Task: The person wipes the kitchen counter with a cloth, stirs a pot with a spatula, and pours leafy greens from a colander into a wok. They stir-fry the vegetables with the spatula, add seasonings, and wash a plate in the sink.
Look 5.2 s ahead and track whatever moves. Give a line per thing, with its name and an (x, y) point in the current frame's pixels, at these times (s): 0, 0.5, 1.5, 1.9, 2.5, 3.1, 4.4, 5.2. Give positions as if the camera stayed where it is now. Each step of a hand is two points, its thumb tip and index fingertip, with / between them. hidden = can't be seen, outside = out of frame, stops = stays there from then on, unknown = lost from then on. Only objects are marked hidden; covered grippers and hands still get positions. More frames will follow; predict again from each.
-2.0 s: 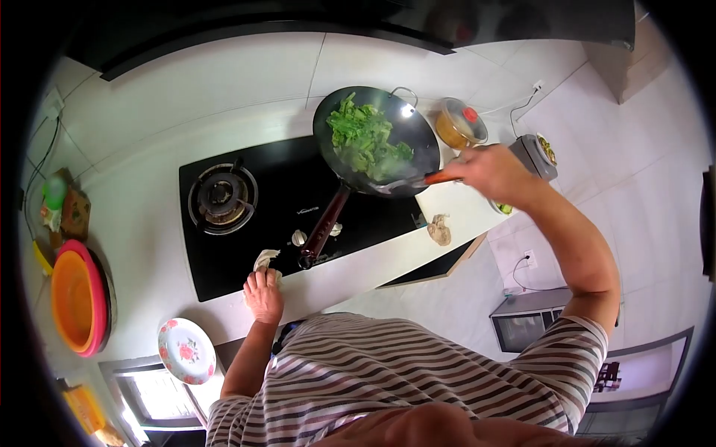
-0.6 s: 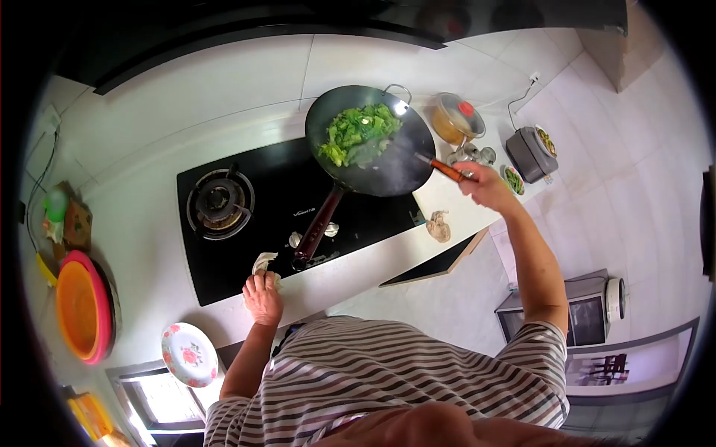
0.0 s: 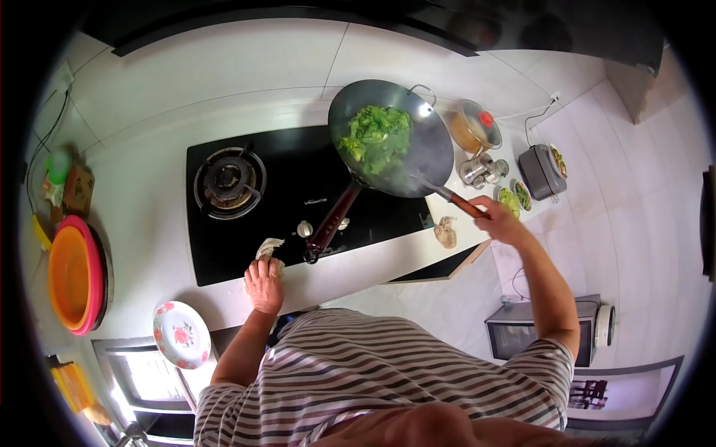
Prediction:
metal spatula with wooden handle: (441, 191) (436, 163) (413, 135) (407, 117) (414, 132) (390, 116) (415, 158) (459, 147)
leafy greens: (377, 139) (378, 131) (378, 129) (379, 130) (377, 135) (392, 144) (395, 134) (392, 137)
right hand: (477, 216)/(471, 202) (479, 191)/(472, 175) (453, 141)/(443, 131) (450, 112)/(435, 107) (466, 137)/(445, 128) (409, 117)/(414, 113) (436, 182)/(436, 175) (487, 160)/(487, 154)

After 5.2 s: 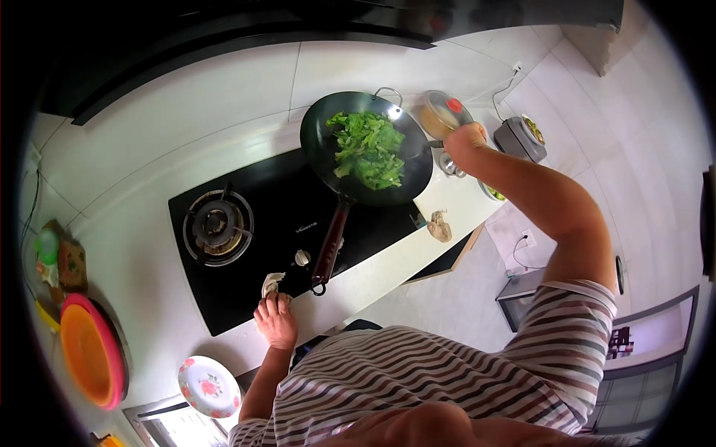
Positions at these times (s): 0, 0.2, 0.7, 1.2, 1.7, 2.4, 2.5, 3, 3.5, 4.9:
metal spatula with wooden handle: (436, 144) (414, 117) (444, 110) (386, 119) (454, 165) (413, 186) (372, 173) (436, 154) (425, 158) (421, 173)
leafy greens: (368, 149) (366, 148) (378, 162) (378, 170) (381, 178) (371, 161) (358, 147) (392, 163) (374, 142) (365, 143)
right hand: (466, 152)/(465, 146) (445, 120)/(443, 118) (475, 103)/(474, 102) (432, 107)/(419, 106) (495, 161)/(483, 156) (453, 178)/(440, 176) (410, 176)/(405, 174) (459, 153)/(462, 152) (461, 167)/(453, 159) (452, 197)/(446, 184)

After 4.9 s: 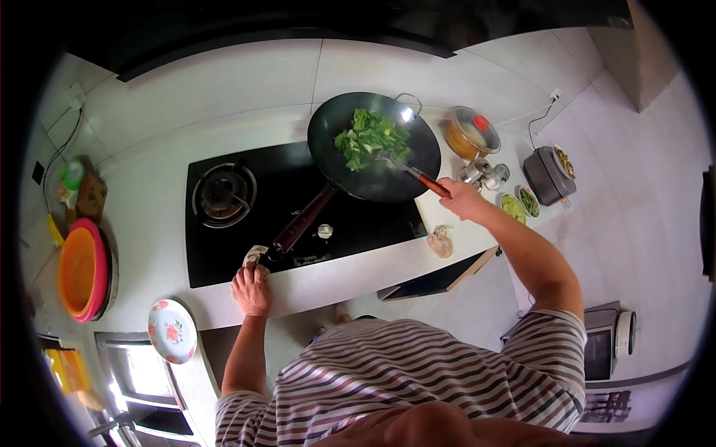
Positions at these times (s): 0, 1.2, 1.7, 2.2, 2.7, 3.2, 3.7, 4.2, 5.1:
metal spatula with wooden handle: (415, 173) (382, 157) (442, 174) (410, 209) stops
crumpled beige cloth: (255, 258) (254, 258) (255, 258) (254, 258) (252, 277) stops
leafy greens: (371, 141) (362, 154) (375, 158) (366, 152) stops
glass salt jar with flip lid: (499, 174) (499, 174) (499, 174) (499, 174) (499, 174) (504, 196) (500, 207) (506, 217) (457, 166)
left hand: (262, 278)/(258, 265) (261, 279)/(258, 266) (261, 279)/(258, 266) (263, 279)/(262, 267) (387, 305)/(389, 297) (483, 239)/(480, 235) (488, 215)/(484, 225) (497, 222)/(493, 232) (441, 163)/(443, 180)
right hand: (443, 201)/(439, 188) (416, 184)/(412, 174) (475, 200)/(469, 186) (441, 226)/(438, 219) (502, 194)/(501, 193) (490, 208)/(489, 210) (507, 207)/(503, 207) (509, 211)/(511, 211) (481, 142)/(481, 142)

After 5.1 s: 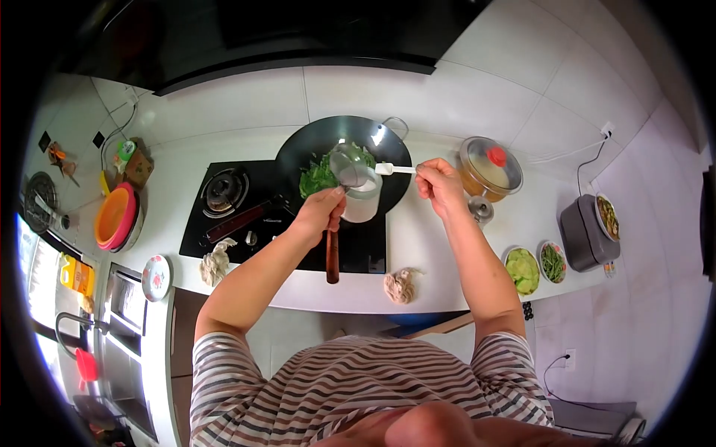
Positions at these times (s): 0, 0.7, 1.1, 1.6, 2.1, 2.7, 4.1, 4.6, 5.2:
crumpled beige cloth: (216, 263) (216, 263) (216, 263) (216, 263) (216, 263) (216, 263) (140, 353) hidden hidden
glass salt jar with flip lid: (358, 192) (380, 198) (395, 202) (519, 245) (505, 220) (499, 222) stops
small white spoon: (395, 169) (365, 145) hidden hidden hidden hidden hidden hidden hidden
white plate with pink flowers: (156, 278) (156, 278) (156, 278) (156, 278) (156, 278) (156, 278) (125, 404) (102, 372) (104, 373)
right hand: (419, 167)/(423, 168) (387, 141)/(390, 141) (415, 192)/(412, 186) (500, 349)/(496, 350) (468, 380)/(464, 379) (370, 363)/(369, 361) (147, 349)/(142, 348) (92, 327)/(91, 326) (100, 327)/(102, 326)

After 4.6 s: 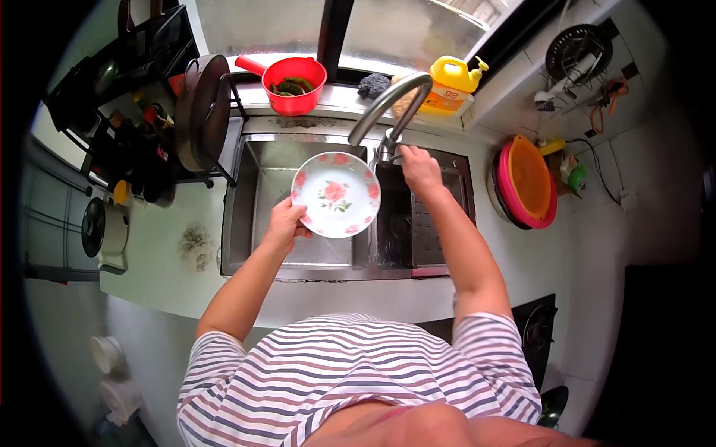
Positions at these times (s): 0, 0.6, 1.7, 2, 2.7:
white plate with pink flowers: (336, 194) (325, 184) (495, 310) (544, 378) (557, 409)
left hand: (303, 208)/(309, 201) (299, 196)/(305, 191) (481, 292)/(479, 292) (547, 370)/(543, 367) (566, 399)/(562, 399)
right hand: (411, 165)/(409, 159) (401, 167)/(401, 167) (514, 438)/(517, 437) outside outside

